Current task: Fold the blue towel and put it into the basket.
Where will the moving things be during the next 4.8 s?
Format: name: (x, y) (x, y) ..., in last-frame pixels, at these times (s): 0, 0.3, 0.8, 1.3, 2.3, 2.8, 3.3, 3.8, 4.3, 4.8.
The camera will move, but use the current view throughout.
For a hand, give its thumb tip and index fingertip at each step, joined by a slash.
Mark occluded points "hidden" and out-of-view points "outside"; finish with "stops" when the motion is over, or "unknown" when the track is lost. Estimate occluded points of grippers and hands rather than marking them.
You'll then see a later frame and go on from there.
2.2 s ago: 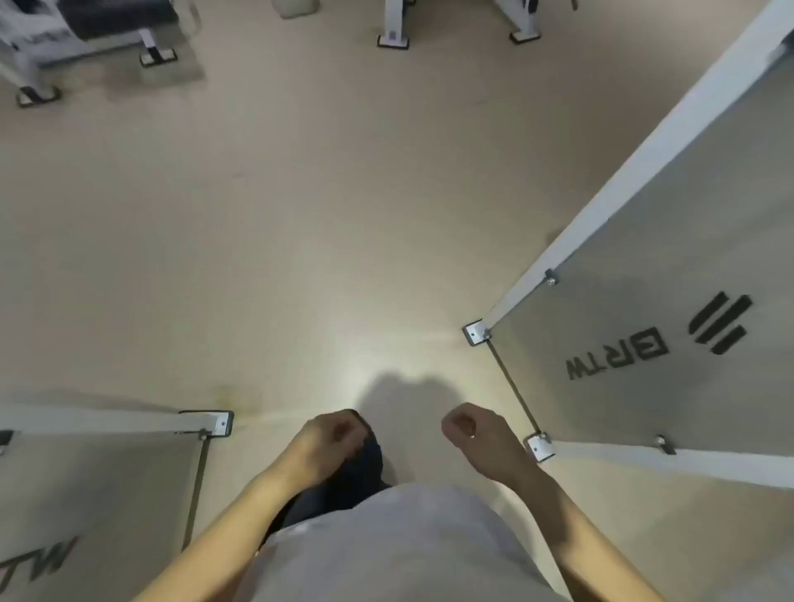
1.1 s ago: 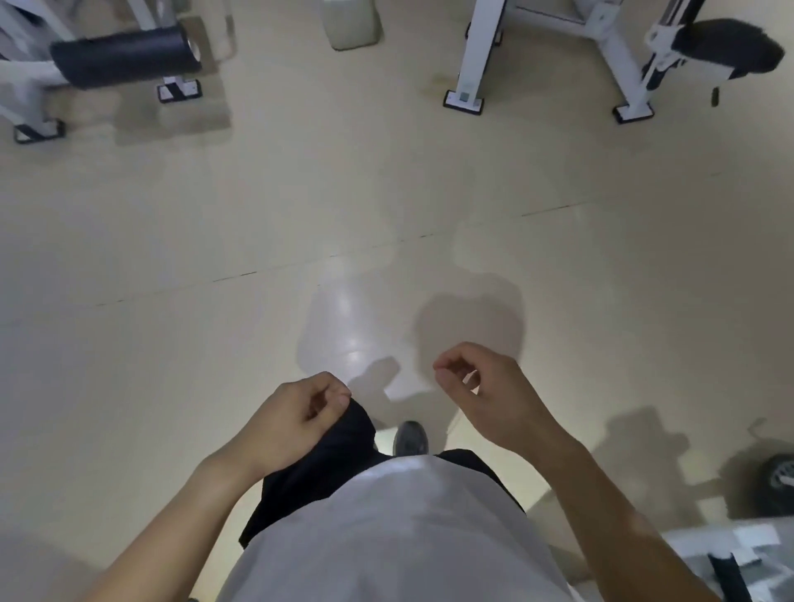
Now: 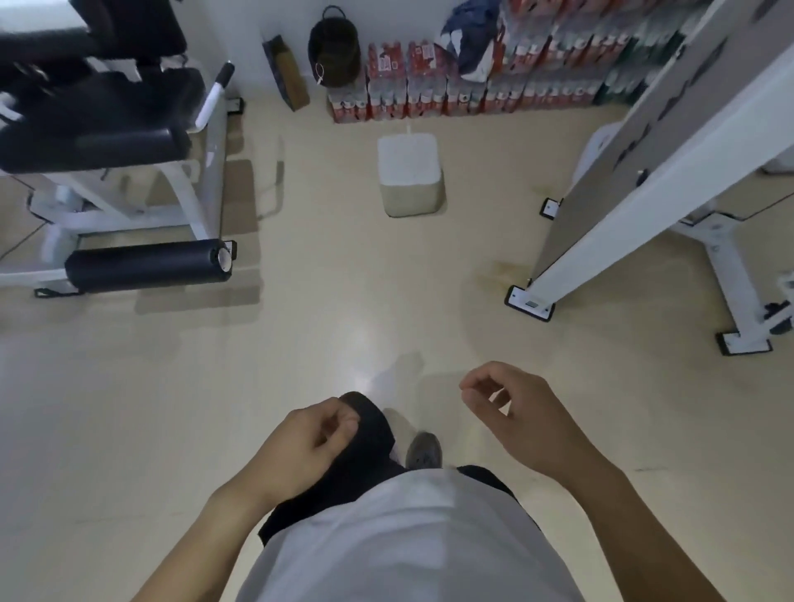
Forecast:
blue towel: (473, 17) (473, 17) (473, 17) (473, 17) (473, 17) (470, 11) outside (404, 6) (404, 19) (399, 28)
left hand: (354, 420)/(353, 431) (340, 241)/(341, 249) (350, 32)/(352, 36) outside outside (466, 14)/(462, 1) outside outside (387, 13)/(386, 8) (383, 16)/(375, 16)
right hand: (468, 393)/(461, 396) (423, 197)/(416, 197) (420, 29)/(414, 24) outside outside (479, 6)/(481, 2) outside outside (409, 11)/(412, 9) (412, 19)/(418, 12)

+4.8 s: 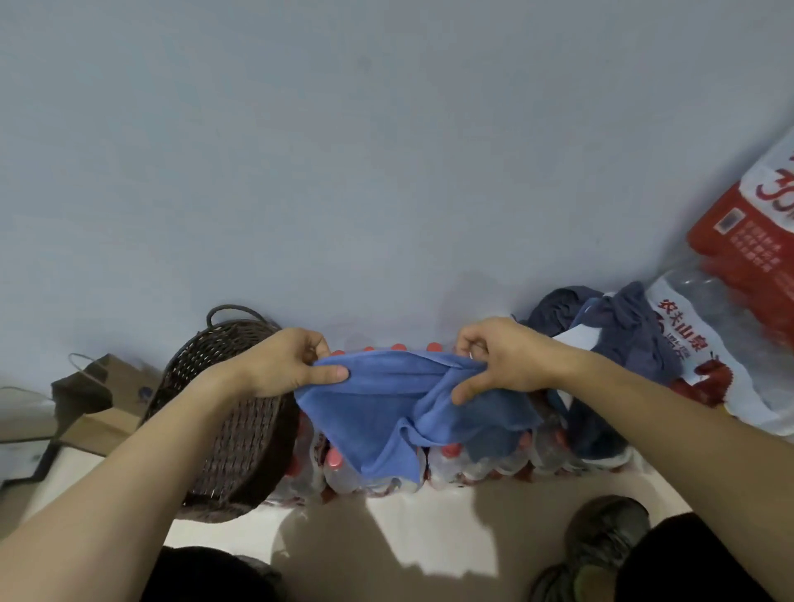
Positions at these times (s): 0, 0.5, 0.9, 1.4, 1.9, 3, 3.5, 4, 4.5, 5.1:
blue towel: (403, 403) (430, 368) (403, 385) (418, 383) (375, 391) (417, 364) (443, 353) (416, 395) (425, 415) (406, 395)
left hand: (348, 374)/(323, 371) (370, 306)/(380, 324) (359, 312)/(347, 314) (413, 337)/(405, 331) (376, 336)/(344, 357) (342, 292)/(316, 325) (358, 310)/(331, 340) (440, 362)/(424, 295) (459, 383)/(456, 379) (441, 349)/(435, 312)
right hand: (448, 399)/(467, 367) (477, 347)/(483, 345) (469, 322)/(470, 330) (410, 313)/(410, 314) (441, 406)/(431, 377) (513, 372)/(535, 360) (517, 284)/(547, 308) (436, 347)/(418, 322) (455, 346)/(445, 359) (428, 327)/(437, 334)

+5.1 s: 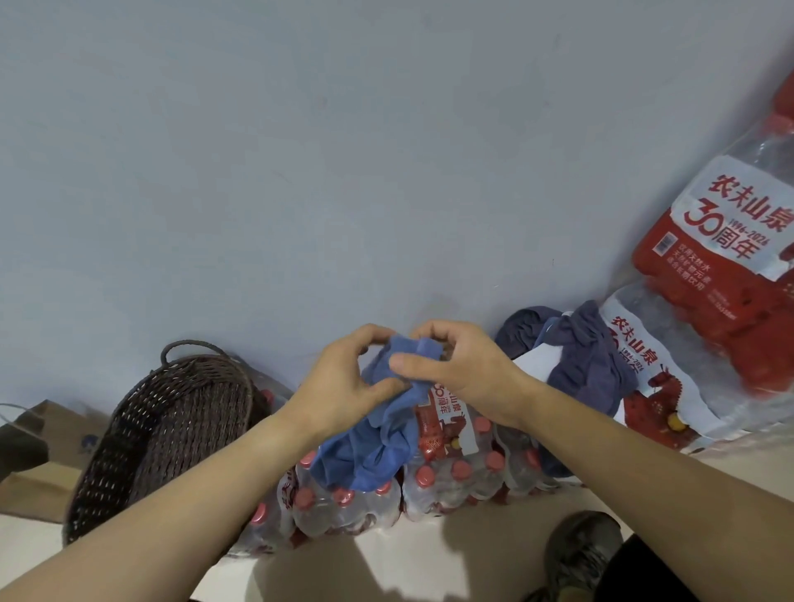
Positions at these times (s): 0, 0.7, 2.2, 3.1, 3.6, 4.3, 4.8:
blue towel: (376, 428) (397, 421) (362, 433) (393, 462) (391, 449) (389, 440) (389, 450)
left hand: (409, 378)/(402, 341) (419, 396)/(377, 384) (338, 338)/(354, 341) (348, 416)/(318, 419) (333, 390)/(321, 395) (312, 371)/(301, 364) (318, 461)/(299, 462)
right hand: (395, 357)/(405, 363) (474, 352)/(440, 335) (386, 414)/(371, 392) (469, 424)/(472, 408) (454, 380)/(452, 378) (447, 357)/(461, 365) (449, 442)/(453, 431)

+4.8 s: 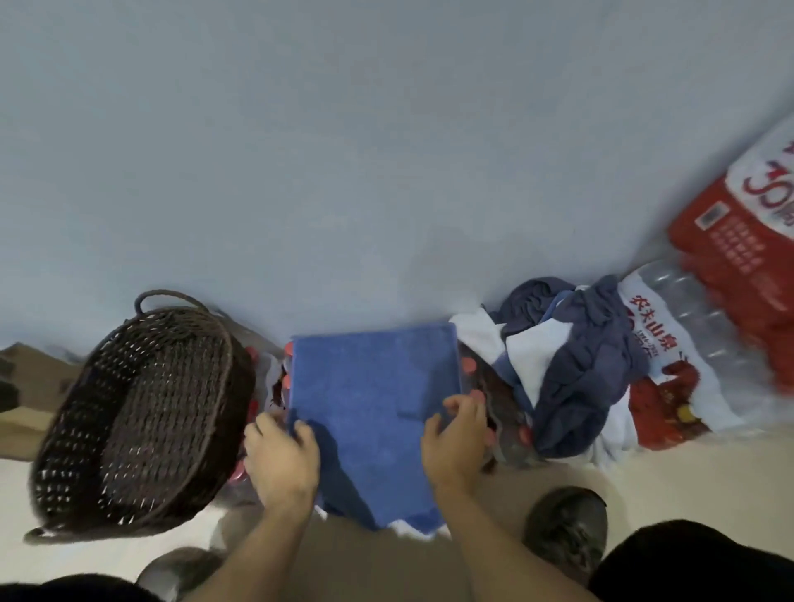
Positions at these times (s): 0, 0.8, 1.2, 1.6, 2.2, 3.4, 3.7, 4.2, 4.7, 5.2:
blue towel: (376, 420) (379, 423) (384, 428) (387, 432) (382, 416) (397, 439) (405, 444) (370, 427) (394, 450) (371, 449)
left hand: (300, 426)/(281, 425) (311, 475)/(308, 491) (300, 479)/(294, 493) (292, 439)/(281, 462) (312, 466)/(290, 471) (363, 427)/(346, 400) (380, 399)/(372, 369) (345, 350)/(347, 365) (388, 419)/(385, 411) (357, 360)/(350, 385)
right hand: (439, 416)/(445, 405) (450, 461)/(456, 470) (481, 455)/(473, 463) (497, 407)/(486, 422) (459, 439)/(467, 422) (383, 425)/(375, 417) (373, 384)/(373, 369) (384, 423)/(402, 421) (411, 361)/(393, 378) (380, 502)/(393, 491)

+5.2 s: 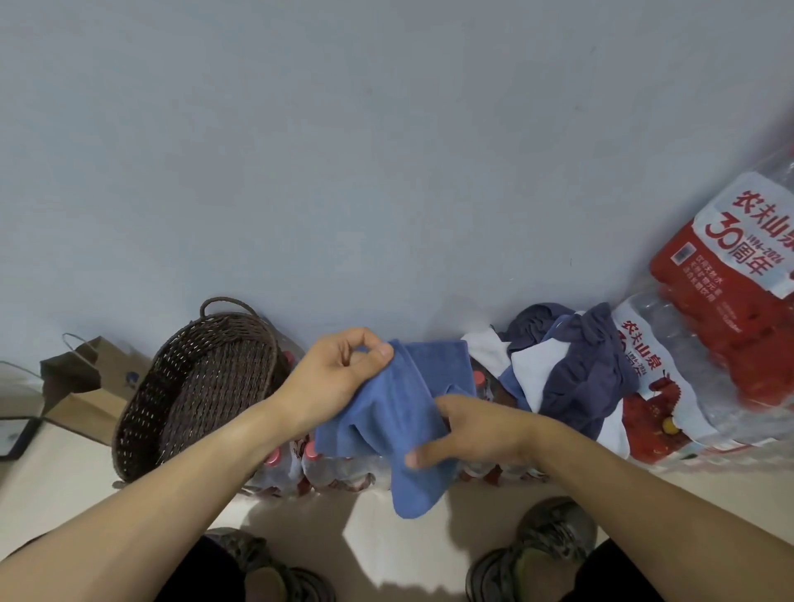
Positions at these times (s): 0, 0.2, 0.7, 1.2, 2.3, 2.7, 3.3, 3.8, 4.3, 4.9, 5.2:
blue towel: (397, 416) (391, 401) (416, 389) (401, 386) (405, 405) (406, 408) (402, 401) (384, 401) (388, 409) (391, 415) (387, 421)
left hand: (390, 346)/(383, 367) (351, 311)/(353, 326) (340, 319)/(336, 337) (321, 350)/(316, 355) (333, 341)/(327, 346) (332, 363)/(331, 361) (344, 335)/(336, 345) (340, 344)/(328, 345) (352, 458)/(332, 453) (345, 499)/(340, 498) (311, 510)/(313, 506)
right hand: (402, 457)/(412, 451) (443, 500)/(441, 482) (532, 369)/(506, 363) (477, 318)/(448, 329) (455, 340)/(464, 342) (456, 361)/(461, 359) (444, 344)/(446, 336) (347, 340)/(353, 341) (351, 344)/(354, 348) (355, 337)/(358, 344) (352, 337)/(352, 343)

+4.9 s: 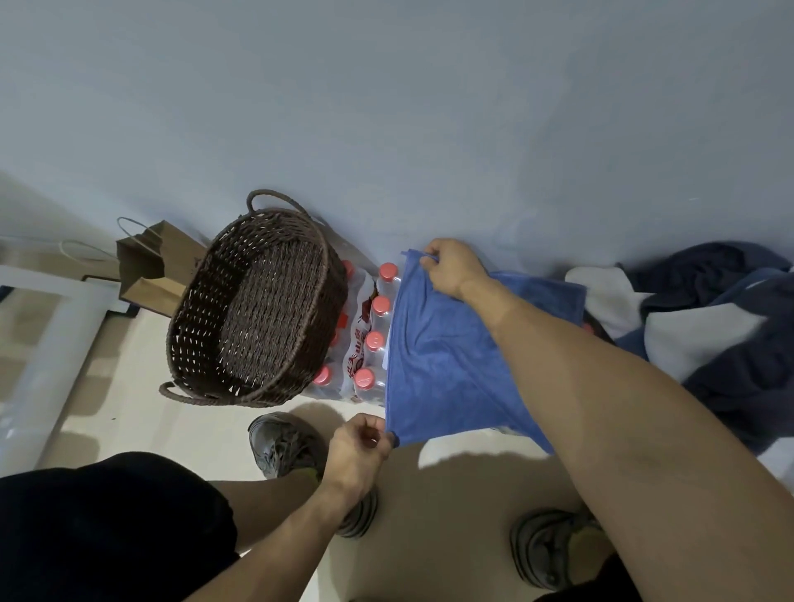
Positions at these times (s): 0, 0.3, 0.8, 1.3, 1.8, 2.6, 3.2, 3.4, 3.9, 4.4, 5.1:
blue towel: (457, 360) (451, 366) (444, 363) (465, 354) (471, 353) (480, 349) (475, 351) (473, 355) (474, 360) (473, 348) (457, 341)
left hand: (391, 439)/(385, 437) (355, 439)/(357, 437) (362, 433)/(363, 437) (390, 326)/(393, 334) (422, 305)/(411, 273) (435, 297)/(417, 264) (521, 413)/(537, 373) (504, 435)/(526, 388) (518, 432)/(525, 398) (551, 443)/(545, 407) (536, 380)/(523, 371)
right hand: (427, 256)/(430, 265) (423, 255)/(423, 262) (406, 262)/(414, 264) (495, 273)/(492, 261) (556, 305)/(559, 324) (597, 297)/(604, 312) (557, 414)/(571, 447) (533, 439)/(553, 465) (541, 463)/(546, 464) (556, 391)/(579, 367) (552, 358)/(562, 363)

